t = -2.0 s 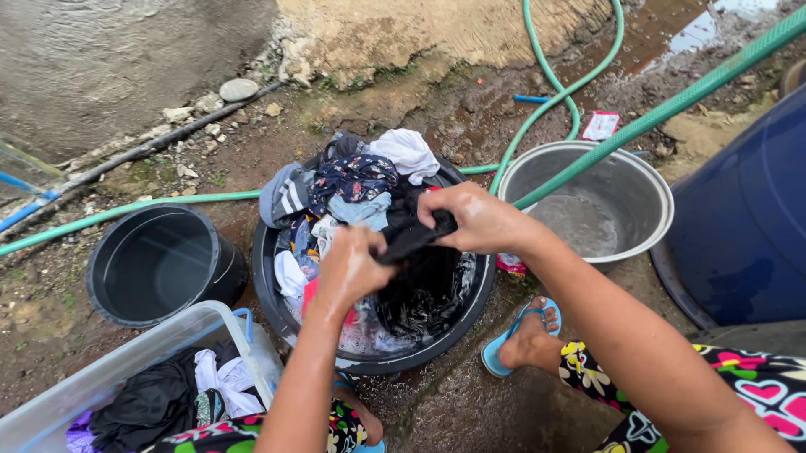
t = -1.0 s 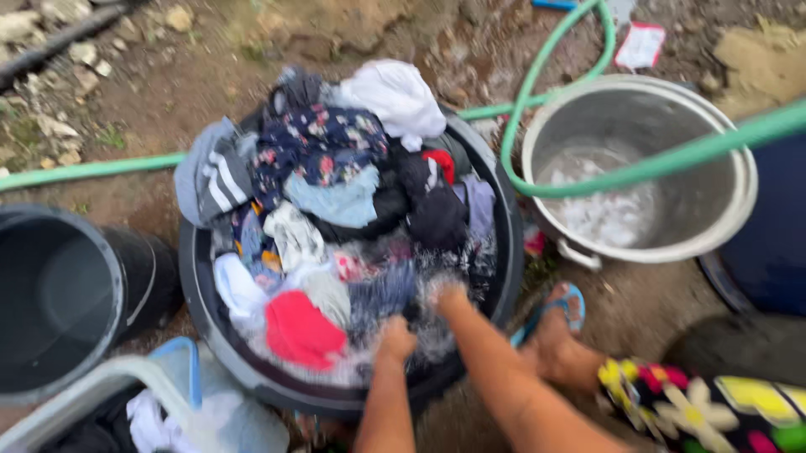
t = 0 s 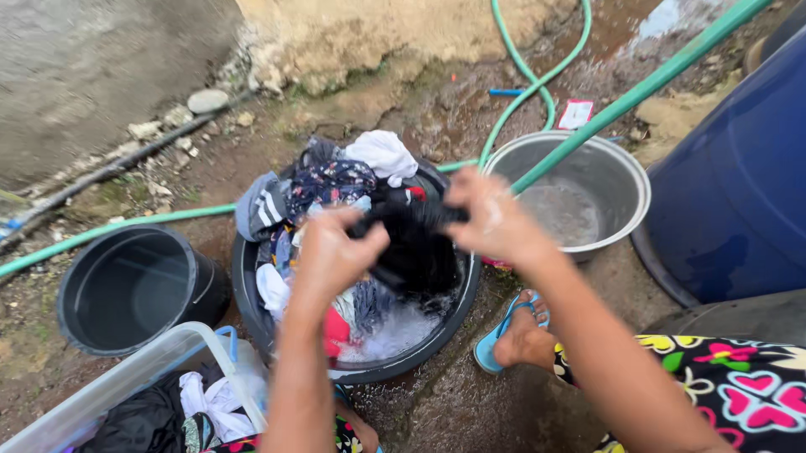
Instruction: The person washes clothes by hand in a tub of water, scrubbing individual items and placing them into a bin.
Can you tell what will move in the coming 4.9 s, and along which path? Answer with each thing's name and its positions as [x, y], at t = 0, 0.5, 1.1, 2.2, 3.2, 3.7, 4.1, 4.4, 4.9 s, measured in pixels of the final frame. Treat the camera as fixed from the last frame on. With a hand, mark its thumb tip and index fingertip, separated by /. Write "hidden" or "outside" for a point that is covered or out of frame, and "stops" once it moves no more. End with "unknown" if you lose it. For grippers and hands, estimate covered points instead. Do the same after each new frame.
black garment: [413, 245] [407, 289] [407, 259] [397, 290] [448, 176] [462, 225] [435, 230] [393, 217] [388, 237]
left hand: [378, 233]/[368, 230] [403, 330]/[388, 312] [378, 263]/[372, 265] [408, 337]/[409, 330] [443, 282]/[377, 220] [419, 296]/[401, 265] [479, 228]/[437, 204] [341, 212]/[334, 198] [329, 278]/[355, 242]
right hand: [442, 227]/[450, 200] [426, 319]/[429, 310] [450, 244]/[448, 241] [429, 319]/[427, 311] [456, 125]/[457, 106] [516, 184]/[519, 138] [415, 297]/[430, 243] [461, 205]/[439, 198] [421, 221]/[396, 209]

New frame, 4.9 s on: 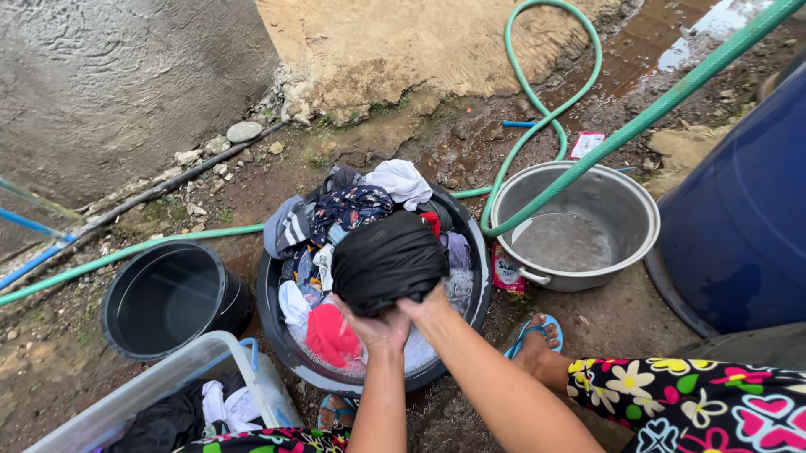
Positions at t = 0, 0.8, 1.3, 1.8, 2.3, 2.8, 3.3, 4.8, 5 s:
black garment: [389, 262] [402, 286] [386, 297] [397, 297] [410, 258] [381, 262] [350, 267] [171, 435] [171, 435]
red garment: [330, 335] [330, 335] [330, 335] [330, 335] [330, 335] [330, 335] [330, 335] [338, 348] [359, 353]
left hand: [332, 300]/[358, 266] [349, 254]/[377, 253] [386, 235]/[394, 249] [417, 254]/[406, 256] [350, 214]/[383, 227] [313, 222]/[351, 234] [278, 231]/[317, 237] [322, 323]/[311, 315] [333, 326]/[321, 316]
right hand: [421, 247]/[397, 236] [442, 262]/[422, 264] [400, 374]/[386, 350] [384, 373]/[382, 360] [464, 232]/[437, 235] [448, 226]/[406, 238] [417, 242]/[401, 250] [359, 352]/[353, 339] [401, 360]/[400, 353]

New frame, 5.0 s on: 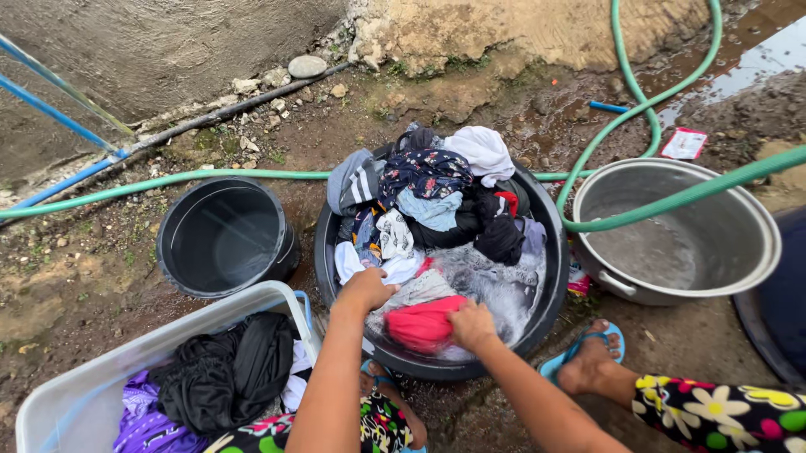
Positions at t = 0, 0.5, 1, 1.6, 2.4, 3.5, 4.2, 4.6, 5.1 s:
red garment: [424, 323] [461, 324] [457, 309] [483, 289] [458, 290] [676, 253] [474, 302] [473, 304] [588, 254]
left hand: [398, 290]/[383, 276] [431, 318]/[423, 305] [420, 325]/[417, 315] [475, 306]/[461, 290] [455, 326]/[450, 284] [453, 127]/[461, 92] [462, 338]/[457, 308] [450, 332]/[445, 328] [443, 184]/[437, 187]
right hand: [453, 333]/[452, 325] [501, 323]/[508, 311] [430, 324]/[450, 306] [513, 243]/[518, 243] [474, 308]/[483, 303] [752, 109]/[711, 143] [484, 306]/[495, 301] [502, 291]/[495, 294] [670, 191]/[650, 184]

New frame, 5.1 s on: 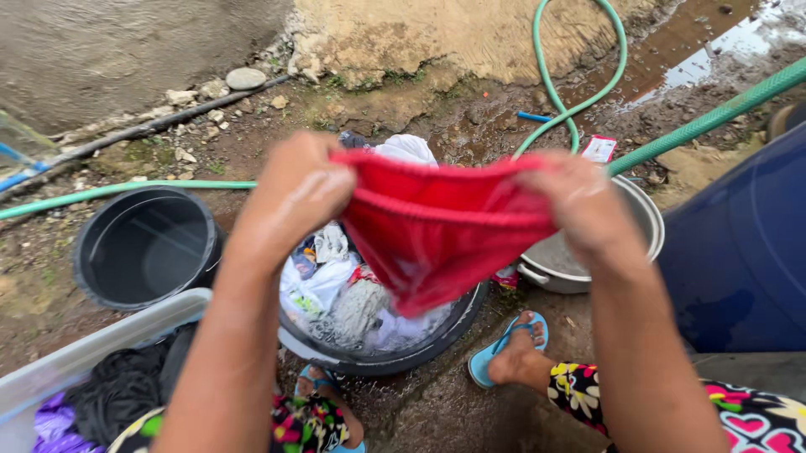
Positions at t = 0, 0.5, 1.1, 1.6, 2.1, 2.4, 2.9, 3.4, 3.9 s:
red garment: [438, 226] [404, 281] [403, 273] [528, 152] [434, 227] [437, 224] [401, 245] [381, 247] [261, 210]
left hand: [335, 177]/[334, 181] [407, 262]/[404, 241] [374, 305]/[365, 292] [431, 254]/[425, 228] [456, 244]/[441, 188] [400, 199]/[413, 191] [393, 188]/[402, 212] [394, 216]/[368, 223] [232, 167]/[208, 161]
right hand: [526, 177]/[513, 172] [419, 290]/[418, 267] [409, 257]/[406, 250] [586, 142]/[606, 76] [463, 246]/[418, 262] [442, 226]/[435, 208] [410, 302]/[407, 291] [356, 319]/[352, 314] [317, 285]/[308, 286]

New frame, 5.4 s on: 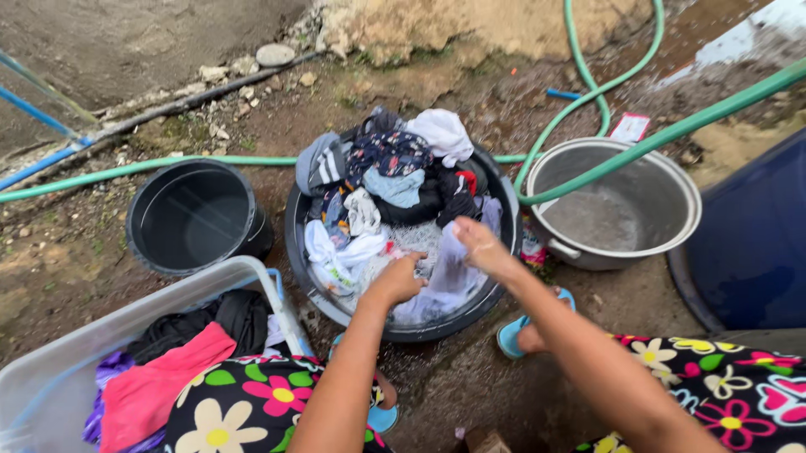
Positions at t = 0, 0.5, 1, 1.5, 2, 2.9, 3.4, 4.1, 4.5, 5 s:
pale lavender garment: [447, 271] [556, 136] [458, 251] [452, 272] [475, 250] [438, 225] [429, 273] [434, 310] [462, 214] [510, 132]
left hand: [426, 284]/[425, 255] [471, 272]/[451, 215] [428, 224]/[413, 184] [405, 199]/[410, 175] [438, 244]/[426, 219] [405, 174]/[406, 157] [407, 279]/[396, 284] [424, 290]/[418, 290] [461, 107]/[464, 159] outside
right hand: [458, 229]/[456, 230] outside/[721, 11] [510, 205]/[508, 208] [488, 243]/[490, 241] [538, 187]/[528, 196] [488, 237]/[504, 230] [468, 262]/[473, 254] [454, 290]/[460, 284] [468, 259]/[472, 255] [574, 59]/[550, 71]

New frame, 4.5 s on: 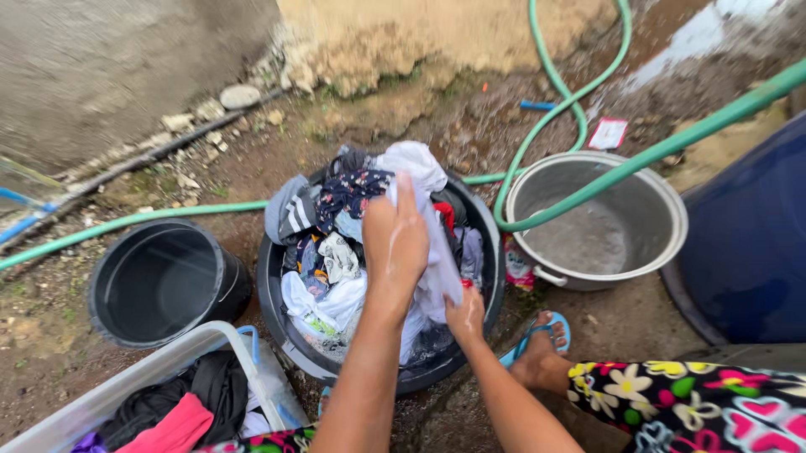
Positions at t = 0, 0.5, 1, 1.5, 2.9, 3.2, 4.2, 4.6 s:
pale lavender garment: [432, 258] [442, 209] [422, 301] [424, 314] [410, 294] [408, 303] [456, 263] [429, 223]
left hand: [405, 170]/[418, 217] outside/[335, 47] [410, 303]/[401, 313] [413, 334]/[401, 341] [381, 282]/[373, 268] [384, 307]/[377, 280] [440, 281]/[411, 250] [423, 225]/[394, 201]
right hand: [448, 295]/[452, 289] [513, 117]/[492, 127] [438, 296]/[436, 286] [439, 314]/[441, 317] [418, 339]/[413, 323] [405, 275]/[415, 281] [490, 262]/[483, 252] [454, 236]/[456, 223]

